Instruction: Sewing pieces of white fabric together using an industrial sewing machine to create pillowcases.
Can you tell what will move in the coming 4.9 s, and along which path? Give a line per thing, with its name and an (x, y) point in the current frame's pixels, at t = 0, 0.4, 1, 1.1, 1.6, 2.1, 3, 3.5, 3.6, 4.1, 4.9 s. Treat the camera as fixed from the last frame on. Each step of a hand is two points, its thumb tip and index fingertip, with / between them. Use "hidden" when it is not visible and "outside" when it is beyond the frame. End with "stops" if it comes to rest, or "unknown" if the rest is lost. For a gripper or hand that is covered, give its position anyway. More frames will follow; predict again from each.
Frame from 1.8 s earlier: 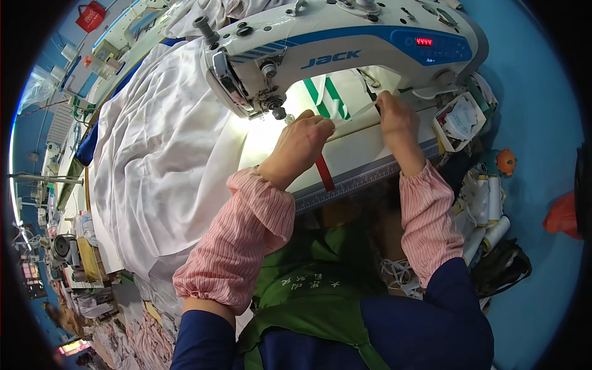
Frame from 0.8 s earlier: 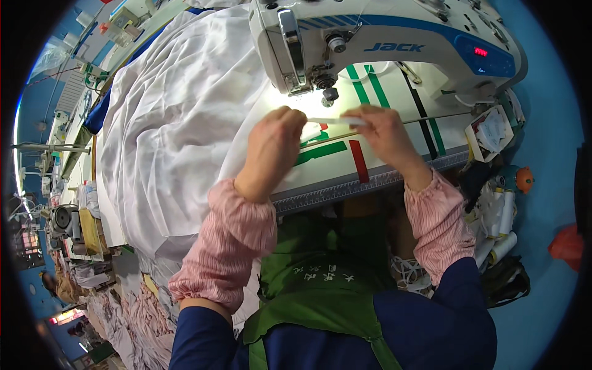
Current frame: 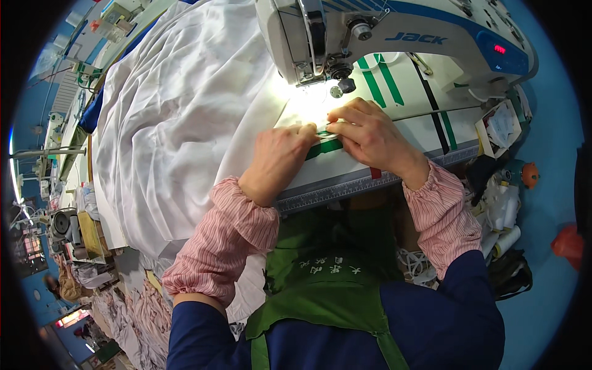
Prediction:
large white fabric piece: (176, 125) (176, 125) (176, 125) (176, 125) (176, 125) (179, 110) stops
narrow white ribbon strip: (322, 130) (320, 128) (315, 129) (317, 129) (313, 119) (320, 119) (325, 98) (319, 105) stops
left hand: (311, 138)/(311, 133) (303, 136)/(308, 130) (305, 130)/(307, 122) (307, 131)/(310, 123) (302, 123)/(309, 113) (302, 117)/(303, 107) (284, 118)/(292, 106) (282, 121)/(282, 116) (282, 121)/(282, 116) (281, 119)/(287, 110) (284, 118)/(290, 109)
right hand: (344, 137)/(334, 129) (341, 139)/(329, 126) (327, 157)/(321, 130) (327, 158)/(322, 131) (322, 148)/(315, 118) (342, 119)/(333, 107) (380, 98)/(372, 84) (360, 111)/(375, 85) (360, 110)/(378, 85) (368, 105)/(386, 83) (349, 107)/(360, 85)

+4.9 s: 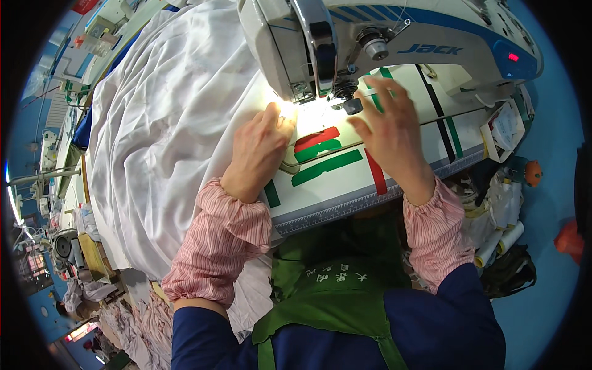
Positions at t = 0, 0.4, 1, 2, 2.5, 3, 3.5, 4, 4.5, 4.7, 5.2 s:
large white fabric piece: (171, 129) (171, 130) (167, 128) (167, 127) (169, 125) (184, 151) (187, 138) (198, 148) (181, 189) (203, 164) (172, 193)
left hand: (281, 133)/(287, 123) (280, 132)/(284, 125) (275, 126)/(277, 119) (274, 119)/(275, 117) (258, 107)/(265, 104) (270, 137)/(269, 135) (270, 134)/(266, 131) (162, 143)/(148, 130) (151, 186)/(138, 171) (149, 188)/(138, 178) (261, 169)/(261, 144)
right hand: (350, 118)/(361, 93) (324, 130)/(321, 106) (333, 98)/(333, 91) (339, 117)/(339, 117) (272, 180)/(255, 161) (351, 224)/(342, 222) (331, 163)/(331, 150) (268, 134)/(255, 133) outside (317, 320)/(312, 314) (271, 288)/(265, 268)

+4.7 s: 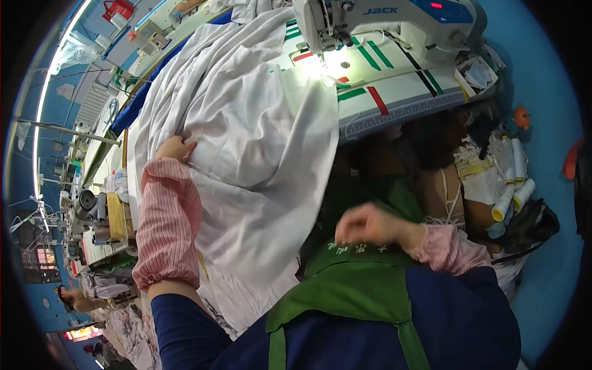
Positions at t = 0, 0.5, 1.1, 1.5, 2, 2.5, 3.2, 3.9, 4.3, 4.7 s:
large white fabric piece: (240, 139) (226, 120) (261, 111) (264, 133) (267, 167) (247, 169) (268, 148) (274, 124) (273, 110) (271, 102)
left hand: (193, 144)/(183, 140) (296, 114)/(295, 100) (340, 99)/(344, 80) (232, 126)/(227, 114) (312, 315)/(325, 307) (240, 327)/(239, 323) (311, 124)/(303, 103) (294, 103)/(289, 83) (282, 80)/(277, 63) (272, 61)/(266, 48)
right hand: (345, 239)/(340, 233) (299, 221)/(294, 207) (367, 250)/(359, 246) (361, 265)/(360, 261) (356, 346)/(339, 337) (327, 185)/(326, 171) (403, 237)/(400, 234) (392, 205)/(388, 198) (383, 175)/(375, 165) (371, 139)/(362, 130)

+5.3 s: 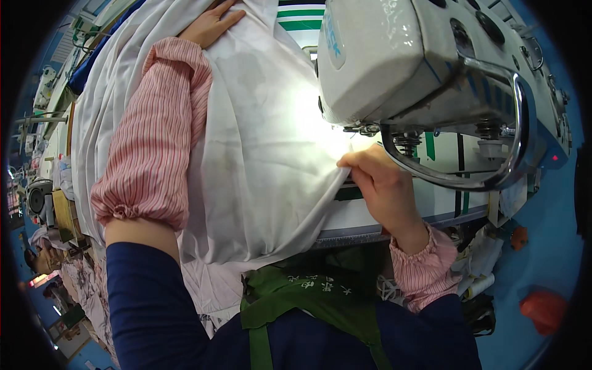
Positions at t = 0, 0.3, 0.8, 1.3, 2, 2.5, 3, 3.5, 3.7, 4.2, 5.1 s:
large white fabric piece: (231, 134) (230, 135) (167, 225) (180, 184) outside outside (201, 227) (206, 159) (227, 169) (233, 154) (235, 125)
left hand: (227, 22)/(231, 13) (231, 12)/(231, 5) (258, 205)/(255, 202) (223, 276)/(220, 271) outside outside (305, 229)/(306, 196) (291, 156)/(291, 114) (287, 130)/(288, 89) (270, 75)/(276, 41) (245, 6)/(237, 3)
right hand: (352, 169)/(346, 162) (351, 143)/(346, 134) (308, 273)/(305, 267) (307, 311)/(306, 305) outside outside (328, 316)/(331, 317) (335, 292)/(338, 293) (336, 284)/(339, 283) (341, 255)/(343, 254) (349, 154)/(350, 150)

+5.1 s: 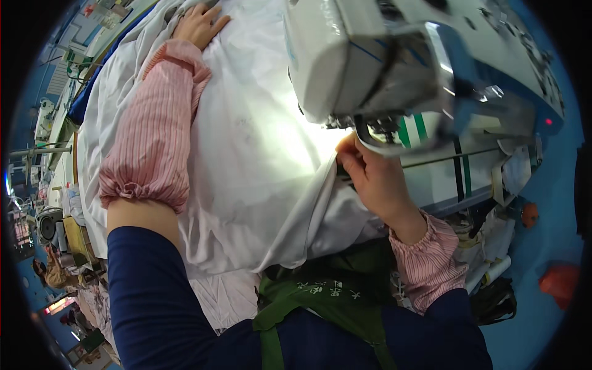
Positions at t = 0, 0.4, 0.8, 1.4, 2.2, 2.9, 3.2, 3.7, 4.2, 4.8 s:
large white fabric piece: (231, 139) (209, 172) (169, 201) (165, 211) (216, 286) outside (247, 369) (242, 365) (237, 289) (222, 217)
left hand: (227, 24)/(219, 22) (246, 92)/(245, 63) (274, 322)/(277, 319) (163, 277)/(153, 268) (171, 188)/(157, 161) outside outside outside outside (295, 326)/(298, 316)
right hand: (341, 153)/(342, 149) (348, 155)/(340, 142) (252, 198)/(254, 188) (209, 309)/(207, 294) outside outside (340, 342)/(332, 348) (333, 354)/(330, 357) (353, 342)/(350, 342) (339, 317)/(342, 318)

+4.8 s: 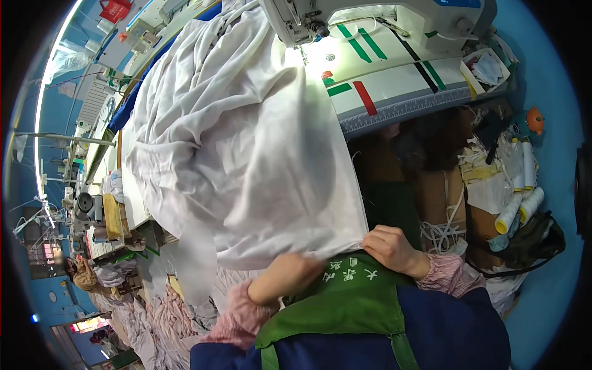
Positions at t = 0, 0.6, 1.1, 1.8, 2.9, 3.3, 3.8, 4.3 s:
large white fabric piece: (245, 143) (238, 109) (255, 107) (261, 96) (221, 119) (228, 121) (215, 175) (184, 203)
left hand: (319, 266)/(321, 254) (307, 100)/(301, 79) (292, 72)/(289, 60) (275, 43)/(275, 33) (219, 136)/(218, 116) (187, 133)/(176, 119) (297, 280)/(280, 278) (231, 257)/(201, 259)
right hand: (364, 249)/(366, 246) (367, 227)/(368, 222) (363, 191)/(360, 181) (343, 126)/(336, 116) (259, 227)/(257, 224) (338, 189)/(334, 180) (258, 252)/(254, 240) (216, 247)/(198, 237)

